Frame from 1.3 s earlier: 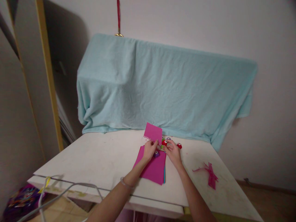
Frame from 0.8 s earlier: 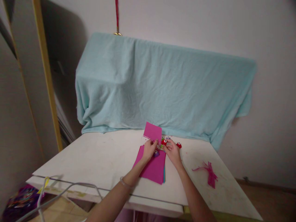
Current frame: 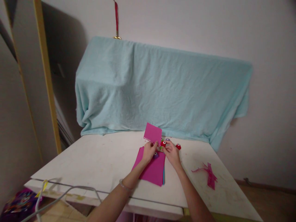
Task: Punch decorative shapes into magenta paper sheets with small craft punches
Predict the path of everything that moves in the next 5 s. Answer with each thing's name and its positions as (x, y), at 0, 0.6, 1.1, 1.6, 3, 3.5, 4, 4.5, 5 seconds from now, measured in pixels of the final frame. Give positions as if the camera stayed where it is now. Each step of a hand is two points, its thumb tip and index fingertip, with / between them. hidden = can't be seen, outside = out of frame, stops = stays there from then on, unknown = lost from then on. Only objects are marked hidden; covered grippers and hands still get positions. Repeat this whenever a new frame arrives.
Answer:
small magenta paper sheet with punched edge: (153, 133) (155, 133) (155, 132) (156, 132) (159, 133) stops

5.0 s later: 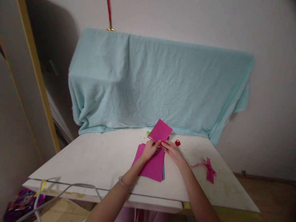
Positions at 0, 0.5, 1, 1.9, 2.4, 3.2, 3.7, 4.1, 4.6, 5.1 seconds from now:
small magenta paper sheet with punched edge: (160, 131) (161, 132) (159, 130) (157, 132) (156, 137) (155, 136) (154, 136) (154, 136) (154, 136) (158, 134)
left hand: (160, 141)/(159, 147) (161, 142)/(161, 145) (165, 145)/(163, 145) (162, 142)/(162, 148) (158, 138)/(158, 145) (158, 139)/(158, 146) (158, 139)/(157, 146) (157, 139)/(157, 145) (159, 139)/(158, 147) (161, 140)/(160, 144)

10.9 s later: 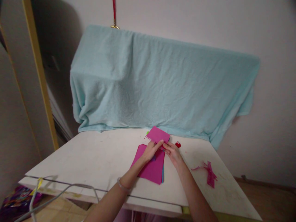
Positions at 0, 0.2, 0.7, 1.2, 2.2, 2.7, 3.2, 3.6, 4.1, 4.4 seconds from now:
left hand: (162, 142)/(161, 149) (167, 149)/(161, 153) (166, 148)/(161, 152) (161, 140)/(162, 147) (158, 139)/(157, 147) (158, 140)/(156, 147) (157, 140)/(156, 148) (158, 140)/(158, 148) (161, 141)/(161, 149) (161, 141)/(162, 149)

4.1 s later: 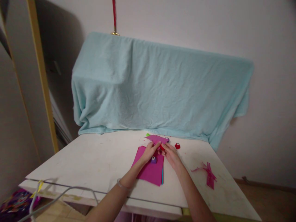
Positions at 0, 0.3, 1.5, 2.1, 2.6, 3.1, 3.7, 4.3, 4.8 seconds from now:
small magenta paper sheet with punched edge: (157, 139) (157, 137) (153, 136) (154, 136) (156, 137) (157, 136) (157, 137) (153, 137) (152, 134)
red craft punch: (162, 148) (162, 148) (166, 146) (167, 152) (167, 153) (168, 151) (167, 152) (168, 147) (166, 145)
left hand: (160, 142)/(161, 150) (160, 142)/(161, 151) (158, 141)/(159, 149) (158, 141)/(159, 147) (159, 142)/(159, 149) (160, 142)/(160, 149) (159, 142)/(159, 148) (155, 139)/(155, 148) (158, 140)/(155, 147)
right hand: (162, 145)/(162, 146) (163, 145)/(162, 145) (168, 142)/(166, 142) (163, 146)/(162, 146) (162, 146)/(161, 149) (161, 146)/(161, 148) (164, 143)/(162, 148) (169, 142)/(167, 139) (167, 142)/(166, 142)

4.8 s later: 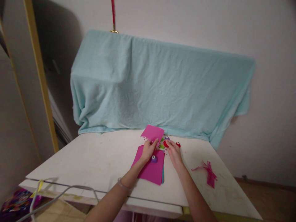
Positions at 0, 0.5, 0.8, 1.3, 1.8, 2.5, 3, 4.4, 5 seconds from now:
small magenta paper sheet with punched edge: (153, 133) (153, 134) (154, 134) (156, 134) (156, 133) (154, 133) (155, 133) (158, 137) (159, 138)
right hand: (167, 141)/(166, 141) (167, 141)/(165, 139) (165, 142)/(165, 141) (164, 143)/(165, 143) (165, 142)/(165, 142) (164, 144)/(165, 140) (164, 143)/(163, 141) (163, 144)/(162, 145) (163, 144)/(162, 146)

